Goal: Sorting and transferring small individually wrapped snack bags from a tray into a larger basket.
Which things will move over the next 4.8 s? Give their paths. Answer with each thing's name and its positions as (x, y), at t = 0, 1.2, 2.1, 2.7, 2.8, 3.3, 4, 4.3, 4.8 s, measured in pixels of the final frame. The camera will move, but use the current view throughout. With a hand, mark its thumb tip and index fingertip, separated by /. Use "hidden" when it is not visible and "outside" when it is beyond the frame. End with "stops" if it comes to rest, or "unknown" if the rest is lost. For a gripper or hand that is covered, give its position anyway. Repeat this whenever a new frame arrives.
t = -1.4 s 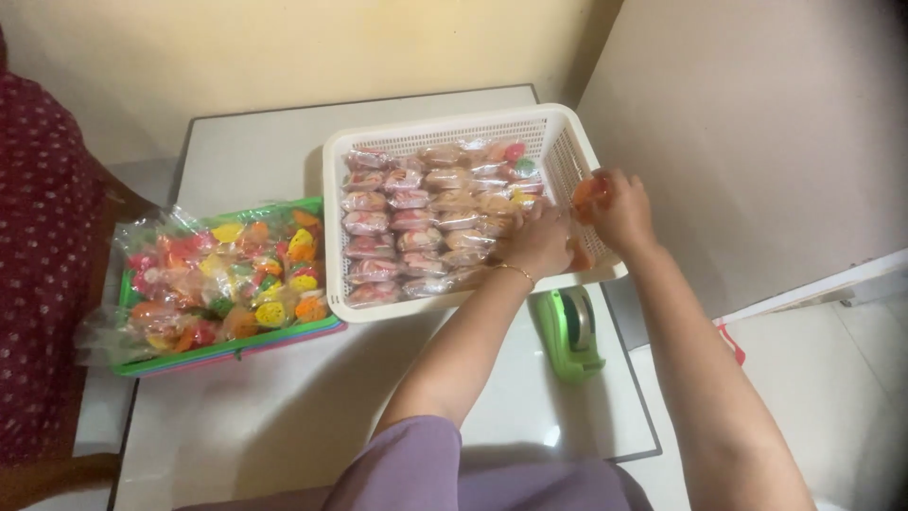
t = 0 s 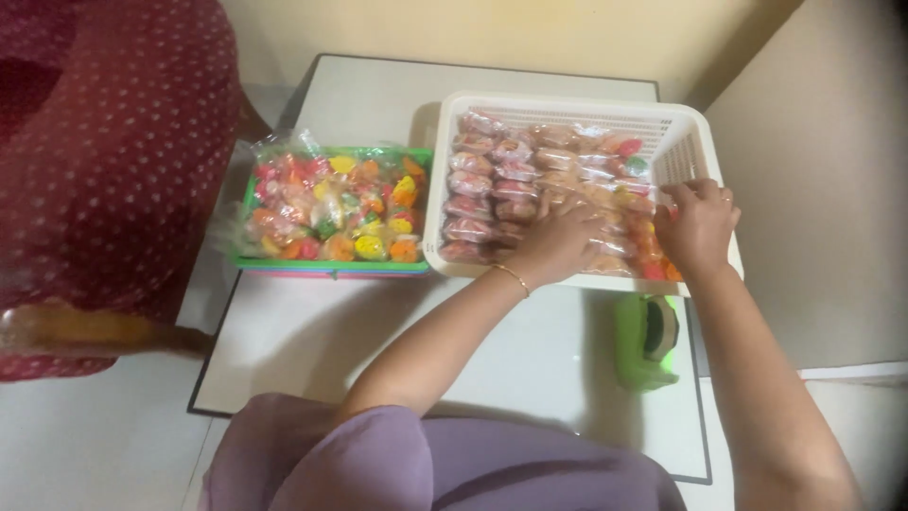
clear snack bag with orange, yellow and white crackers: (404, 250) (403, 239) (460, 263) (492, 266) (492, 270) (489, 291) (477, 304) (474, 296) (476, 305)
left hand: (597, 247)/(604, 231) (388, 227)/(380, 224) (498, 300)/(465, 226) (503, 316)/(479, 260) (499, 313)/(478, 253) (499, 330)/(491, 265) (457, 260)/(464, 262) (438, 249)/(457, 250) (456, 264)/(461, 271)
right hand: (662, 212)/(665, 193) (435, 223)/(443, 234) (479, 291)/(491, 216) (511, 279)/(528, 260) (501, 281)/(533, 267) (495, 291)/(504, 288) (516, 251)/(507, 266) (511, 254)/(510, 259) (528, 241)/(521, 239)

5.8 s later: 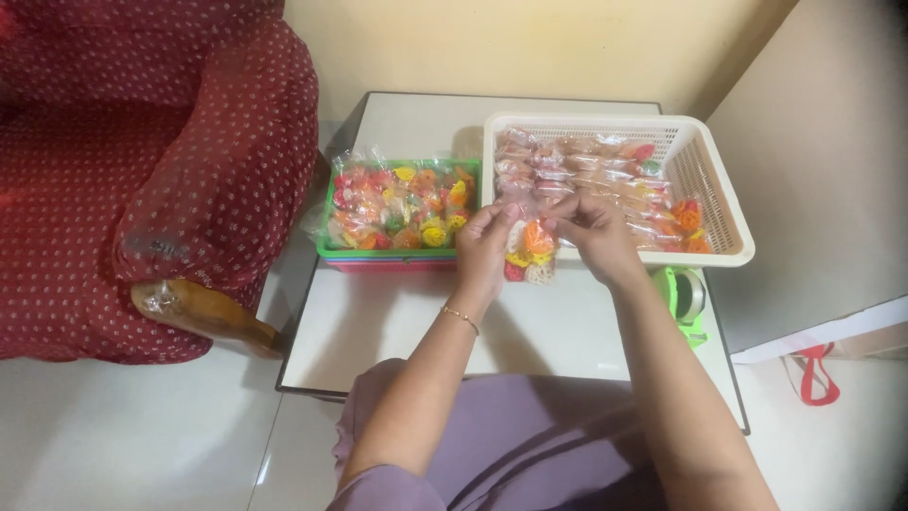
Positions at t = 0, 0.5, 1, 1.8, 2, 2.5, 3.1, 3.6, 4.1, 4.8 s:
clear snack bag with orange, yellow and white crackers: (532, 246) (542, 241) (550, 254) (555, 255) (556, 254) (553, 246) (539, 237) (527, 253) (521, 253) (527, 241)
left hand: (518, 200)/(519, 207) (551, 222)/(540, 212) (551, 225)/(545, 220) (543, 230)/(550, 222) (545, 223)/(538, 218) (543, 218)/(540, 222) (530, 214)/(526, 212) (521, 203)/(517, 194) (513, 196)/(510, 198) (521, 198)/(516, 190)
right hand: (543, 227)/(545, 217) (555, 212)/(565, 210) (562, 216)/(562, 206) (572, 206)/(569, 205) (570, 205)/(570, 208) (576, 183)/(568, 160) (547, 208)/(551, 210) (526, 225)/(529, 223) (535, 230)/(525, 213) (550, 229)/(538, 216)

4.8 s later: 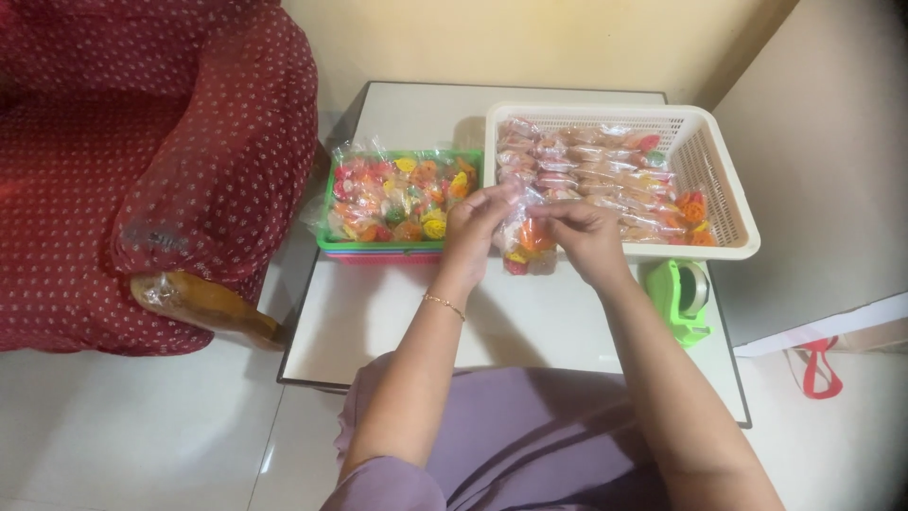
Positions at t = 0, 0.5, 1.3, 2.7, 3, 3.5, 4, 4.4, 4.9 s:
clear snack bag with orange, yellow and white crackers: (526, 238) (531, 240) (538, 251) (542, 241) (540, 240) (542, 240) (534, 255) (543, 242) (539, 239)
left hand: (520, 196)/(515, 187) (530, 209)/(526, 199) (535, 221)/(539, 212) (545, 210)/(541, 194) (542, 215)/(535, 202) (530, 208)/(536, 197) (520, 217)/(521, 213) (552, 226)/(539, 208) (534, 213)/(528, 201)
right hand: (549, 227)/(537, 213) (551, 226)/(539, 215) (549, 216)/(548, 211) (549, 214)/(552, 202) (545, 213)/(546, 199) (550, 212)/(545, 202) (552, 224)/(544, 226) (563, 214)/(552, 208) (553, 214)/(545, 210)

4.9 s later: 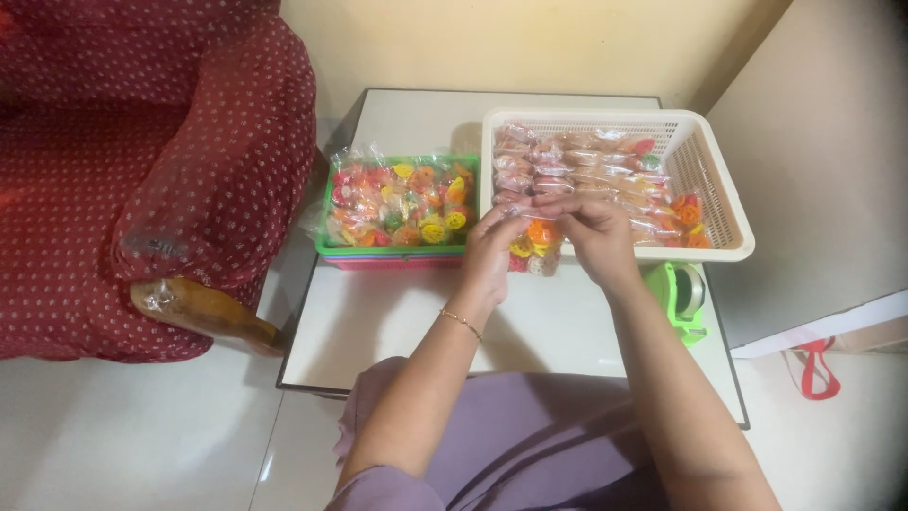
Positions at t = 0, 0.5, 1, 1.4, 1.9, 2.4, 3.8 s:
clear snack bag with orange, yellow and white crackers: (536, 241) (531, 237) (534, 229) (533, 226) (544, 217) (554, 219) (635, 263)
left hand: (531, 215)/(525, 203) (527, 206)/(528, 199) (523, 203)/(525, 195) (514, 201)/(524, 190) (539, 207)/(534, 201) (551, 200)/(544, 195) (636, 251)/(633, 236)
right hand: (550, 216)/(542, 212) (554, 220)/(540, 215) (548, 207)/(545, 200) (565, 199)/(556, 193) (561, 191)/(552, 181) (574, 188)/(557, 184) (695, 304)/(706, 308)

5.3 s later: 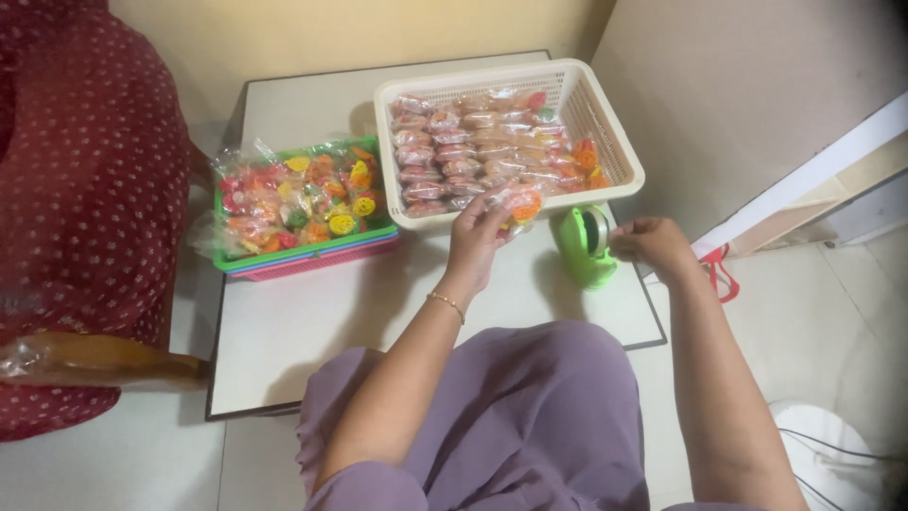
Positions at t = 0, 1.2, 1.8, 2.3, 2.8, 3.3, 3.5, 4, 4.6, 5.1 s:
clear snack bag with orange, yellow and white crackers: (516, 207) (420, 198) (401, 183) (423, 176) (419, 194) (425, 193) (407, 182) (478, 166) (600, 106) (582, 103)
left hand: (514, 199)/(510, 183) (439, 202)/(429, 175) (404, 184)/(397, 172) (424, 196)/(410, 172) (439, 199)/(424, 189) (450, 209)/(432, 193) (431, 200)/(407, 181) (445, 180)/(461, 175) (568, 177)/(564, 145) (570, 170)/(552, 143)
right hand: (617, 240)/(614, 236) (453, 191)/(471, 175) (428, 204)/(446, 177) (431, 201)/(439, 169) (441, 199)/(453, 188) (444, 196)/(454, 170) (442, 193)/(456, 174) (472, 187)/(491, 168) (599, 133)/(613, 107) (574, 120)/(586, 98)

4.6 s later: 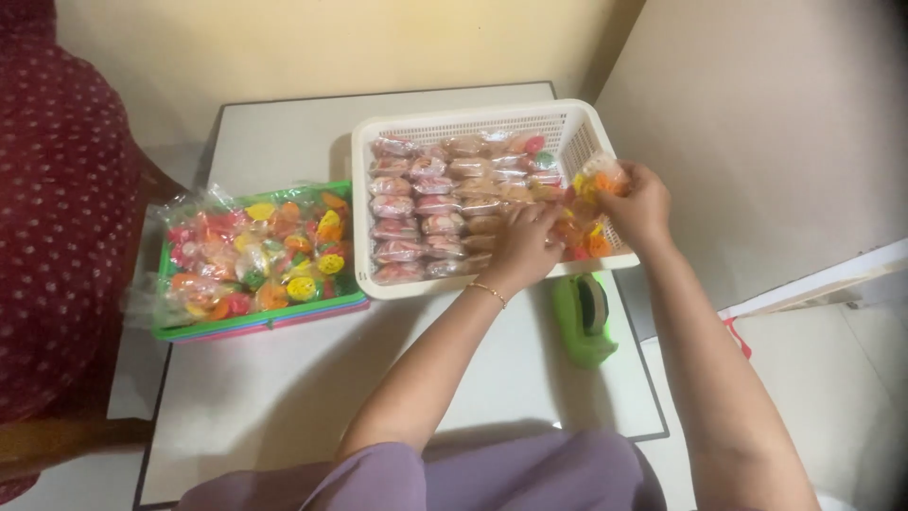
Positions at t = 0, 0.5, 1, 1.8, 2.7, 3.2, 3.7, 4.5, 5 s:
clear snack bag with orange, yellow and white crackers: (599, 182) (582, 167) (562, 186) (558, 214) stops
clear snack bag with yellow, green and red crackers: (302, 285) (302, 285) (302, 285) (302, 285) (295, 287) (295, 301) (373, 318) (392, 300) (387, 317)
left hand: (562, 246)/(560, 208) (567, 232)/(549, 197) (553, 228)/(549, 206) (466, 253)/(469, 230) (270, 289)/(272, 289) (297, 323)/(265, 231) (398, 342)/(391, 290) (420, 322)/(404, 275) (378, 304)/(377, 275)
right hand: (601, 198)/(618, 168) (576, 171)/(592, 147) (571, 178)/(573, 188) (531, 204)/(529, 192) (320, 281)/(324, 275) (319, 271)/(321, 272) (417, 297)/(414, 292) (416, 307)/(408, 280) (410, 279)/(413, 282)

